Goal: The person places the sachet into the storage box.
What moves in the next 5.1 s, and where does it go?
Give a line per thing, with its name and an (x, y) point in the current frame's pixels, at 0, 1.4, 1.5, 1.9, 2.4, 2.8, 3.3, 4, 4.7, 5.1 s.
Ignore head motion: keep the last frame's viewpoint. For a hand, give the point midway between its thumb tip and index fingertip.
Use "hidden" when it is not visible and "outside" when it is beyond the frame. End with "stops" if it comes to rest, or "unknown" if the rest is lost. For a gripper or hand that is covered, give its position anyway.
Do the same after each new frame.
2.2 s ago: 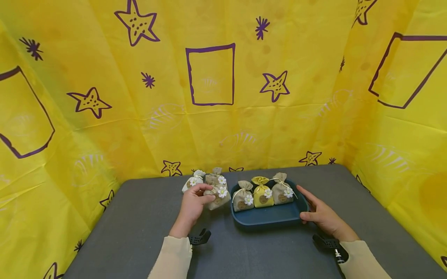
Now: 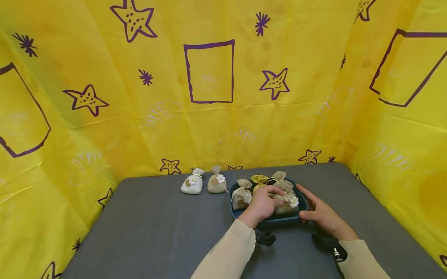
white sachet with white flower: (192, 184) (192, 184) (192, 184) (192, 184) (192, 184) (192, 184) (192, 184) (198, 186) (199, 188) (199, 190)
left hand: (282, 201) (276, 206) (274, 207) (261, 210) (225, 205) (187, 189) (182, 185) (190, 191) (192, 191) (194, 193)

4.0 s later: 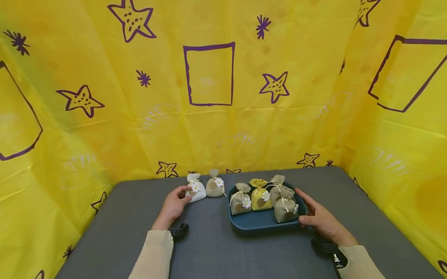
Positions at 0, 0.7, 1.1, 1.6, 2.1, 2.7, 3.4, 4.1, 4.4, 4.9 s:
white sachet with white flower: (196, 190) (197, 193) (197, 194) (194, 193) (201, 185) (231, 189) (261, 203) (265, 205) (264, 211) (263, 212)
left hand: (187, 194) (190, 194) (191, 197) (187, 194) (194, 186) (225, 190) (258, 205) (261, 206) (259, 207) (256, 200)

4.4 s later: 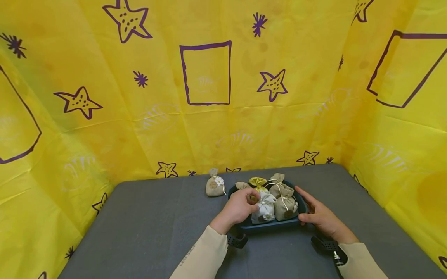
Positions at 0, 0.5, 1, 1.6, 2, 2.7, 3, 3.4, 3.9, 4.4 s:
beige burlap sachet with white flower: (215, 186) (215, 186) (215, 186) (215, 186) (215, 186) (216, 186) (217, 187) (218, 190) (214, 197) (208, 203)
left hand: (258, 206) (256, 199) (237, 201) (196, 190) (197, 190) (208, 186) (212, 188) (213, 192) (208, 200) (205, 204)

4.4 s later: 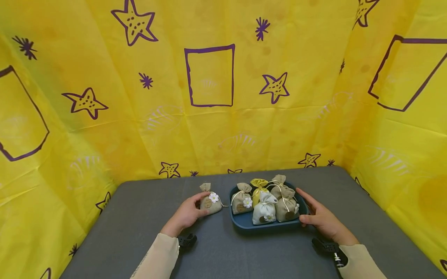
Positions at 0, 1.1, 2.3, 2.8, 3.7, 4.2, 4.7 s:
beige burlap sachet with white flower: (210, 202) (212, 214) (207, 199) (231, 192) (245, 208) (248, 213) (248, 214)
left hand: (207, 204) (208, 212) (202, 200) (226, 194) (241, 207) (242, 212) (241, 212)

